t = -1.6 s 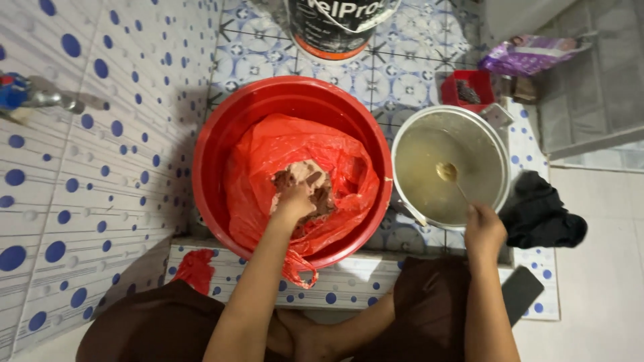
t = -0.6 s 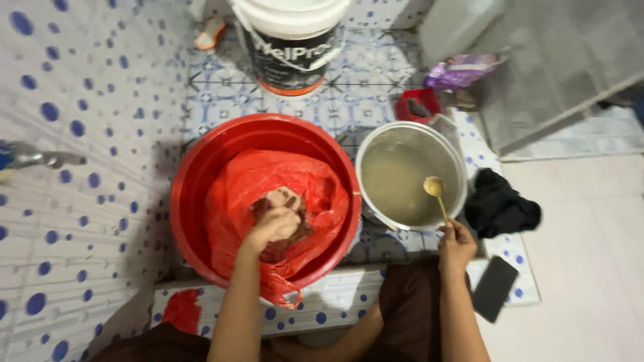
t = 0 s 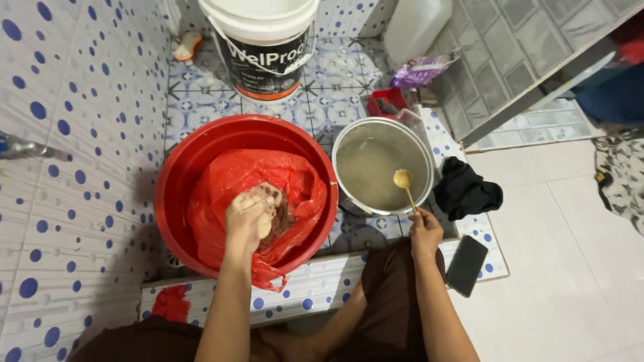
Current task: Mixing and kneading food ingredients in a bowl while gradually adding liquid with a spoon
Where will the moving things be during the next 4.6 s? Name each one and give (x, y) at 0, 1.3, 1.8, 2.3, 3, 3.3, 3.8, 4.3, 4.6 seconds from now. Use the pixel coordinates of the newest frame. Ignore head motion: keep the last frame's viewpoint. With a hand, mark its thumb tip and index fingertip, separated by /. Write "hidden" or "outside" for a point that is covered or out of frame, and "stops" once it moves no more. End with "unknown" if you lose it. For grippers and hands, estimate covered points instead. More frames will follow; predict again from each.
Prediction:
gold spoon: (408, 191) (409, 188) (408, 188) (408, 188) (409, 187) (408, 187) (362, 165) (282, 187) (275, 196)
pinkish-beige dough: (266, 211) (256, 208) (253, 206) (253, 207) (250, 207) (251, 205) (249, 205) (250, 204) (255, 206)
left hand: (272, 197)/(260, 195) (279, 198)/(272, 189) (280, 199)/(265, 203) (278, 201)/(271, 192) (276, 196)/(270, 189) (273, 203)/(270, 200) (275, 195)/(271, 197) (276, 200)/(265, 199) (282, 205)/(276, 200)
right hand: (416, 212)/(415, 208) (418, 210)/(417, 205) (419, 209)/(417, 207) (418, 210)/(416, 207) (418, 209)/(416, 208) (418, 208)/(415, 208) (383, 189)/(380, 184) (314, 208)/(303, 201) (307, 217)/(298, 211)

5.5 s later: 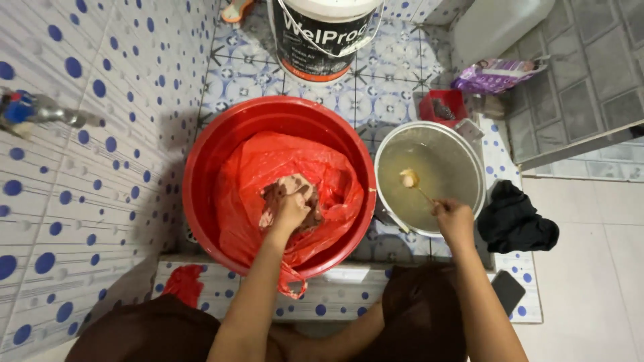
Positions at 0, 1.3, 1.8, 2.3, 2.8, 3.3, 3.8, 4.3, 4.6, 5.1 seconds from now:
gold spoon: (420, 190) (454, 206) (451, 206) (452, 205) (451, 204) (452, 202) (453, 202) (454, 203) (465, 198) (394, 170)
left hand: (307, 208)/(305, 194) (300, 203)/(302, 192) (287, 183)/(288, 179) (317, 196)/(292, 202) (318, 202)/(306, 193) (306, 192)/(298, 210) (294, 181)/(296, 188) (318, 199)/(309, 189) (319, 197)/(312, 191) (314, 200)/(308, 184)
right hand: (439, 204)/(437, 202) (459, 231)/(459, 227) (455, 231)/(455, 227) (456, 229)/(456, 225) (455, 228)/(455, 225) (455, 227)/(456, 224) (455, 229)/(456, 225) (457, 228)/(457, 224) (464, 224)/(465, 222) (412, 204)/(410, 196)

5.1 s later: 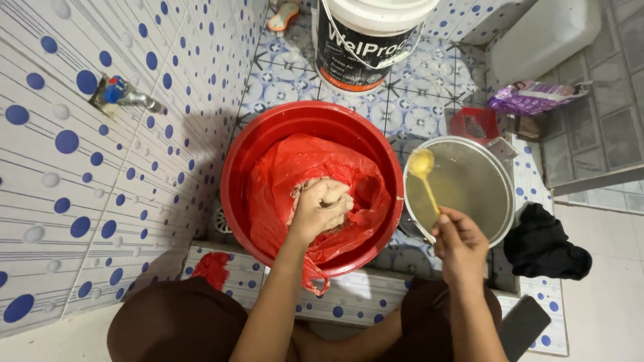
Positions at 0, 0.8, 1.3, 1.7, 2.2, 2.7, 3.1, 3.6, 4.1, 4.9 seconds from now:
gold spoon: (427, 182) (402, 187) (394, 187) (366, 187) (357, 207) (434, 196) (441, 196) (457, 206) (466, 214) (475, 221)
left hand: (347, 203)/(343, 187) (356, 197)/(341, 199) (358, 197)/(351, 188) (357, 208)/(348, 203) (346, 205)/(344, 196) (342, 198)/(338, 194) (337, 202)/(329, 198) (304, 213)/(303, 200) (320, 215)/(311, 208) (331, 190)/(321, 190)
right hand: (443, 216)/(441, 208) (422, 220)/(418, 211) (416, 220)/(413, 210) (391, 221)/(387, 211) (375, 232)/(369, 224) (460, 219)/(454, 224) (454, 211)/(450, 207) (474, 222)/(471, 219) (479, 243)/(477, 236) (481, 248)/(480, 243)

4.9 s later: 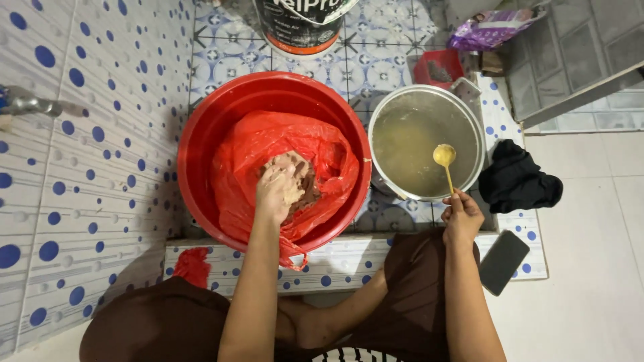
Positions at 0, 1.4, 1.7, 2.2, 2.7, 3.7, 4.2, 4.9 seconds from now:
gold spoon: (447, 169) (454, 169) (452, 168) (453, 170) (453, 170) (445, 159) (363, 149) (311, 176)
pinkish-beige dough: (289, 181) (289, 179) (287, 180) (281, 184) (276, 185) (281, 182) stops
left hand: (293, 165)/(283, 167) (314, 171)/(302, 164) (319, 173)/(271, 157) (322, 182)/(311, 165) (315, 179)/(309, 175) (312, 174)/(313, 167) (322, 180)/(305, 176) (318, 178)/(313, 175)
right hand: (455, 194)/(454, 190) (460, 195)/(459, 190) (458, 194)/(458, 190) (458, 196)/(458, 191) (459, 196)/(458, 191) (454, 190)/(452, 184) (391, 179)/(387, 169) (350, 204)/(339, 190)

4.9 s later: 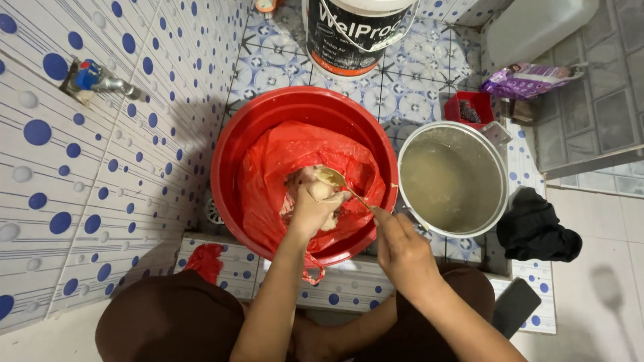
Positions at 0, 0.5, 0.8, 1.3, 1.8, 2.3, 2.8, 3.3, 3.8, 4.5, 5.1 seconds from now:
gold spoon: (349, 190) (349, 207) (429, 178) (441, 160) (355, 220) (413, 185) (430, 192) (457, 195) (471, 205) stops
left hand: (349, 194)/(345, 190) (336, 196)/(335, 191) (331, 196)/(329, 195) (336, 189)/(325, 195) (341, 182)/(339, 175) (324, 176)/(318, 174) (313, 170)/(315, 183) (338, 189)/(330, 190) (345, 185)/(340, 184) (339, 189)/(340, 192) (347, 196)/(338, 200)
right hand: (382, 224)/(376, 208) (378, 226)/(370, 223) (451, 200)/(447, 199) (457, 186)/(454, 182) (384, 230)/(374, 230) (444, 203)/(438, 197) (449, 201)/(444, 196) (474, 218)/(473, 213) (481, 235)/(480, 227) stops

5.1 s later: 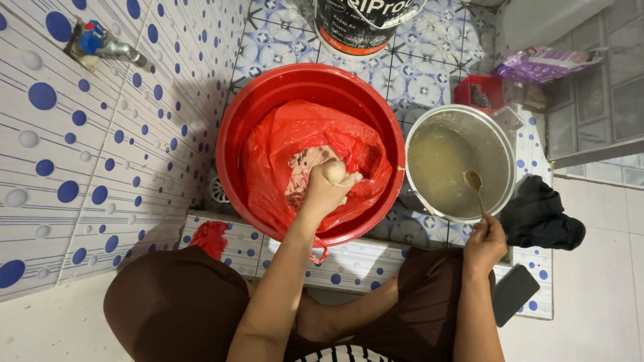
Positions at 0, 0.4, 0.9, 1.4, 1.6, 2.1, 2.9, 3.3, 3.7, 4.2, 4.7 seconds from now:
gold spoon: (477, 193) (478, 192) (484, 190) (415, 162) (374, 165) (354, 178) (447, 175) (459, 156) (361, 214) (373, 196) (401, 186)
left hand: (356, 177)/(347, 182) (359, 166)/(354, 176) (358, 177)/(346, 179) (364, 177)/(356, 163) (360, 178)/(354, 173) (348, 180)/(344, 178) (337, 181)/(335, 184) (339, 179)/(333, 184) (354, 177)/(336, 180) (369, 176)/(367, 171) (329, 154)/(323, 153)
right hand: (487, 221)/(485, 215) (486, 221)/(484, 214) (491, 220)/(490, 213) (440, 194)/(439, 185) (401, 199)/(394, 189) (377, 207)/(368, 198) (463, 190)/(461, 187) (472, 180)/(468, 174) (388, 226)/(381, 223) (396, 205)/(388, 202) (429, 207)/(421, 200)

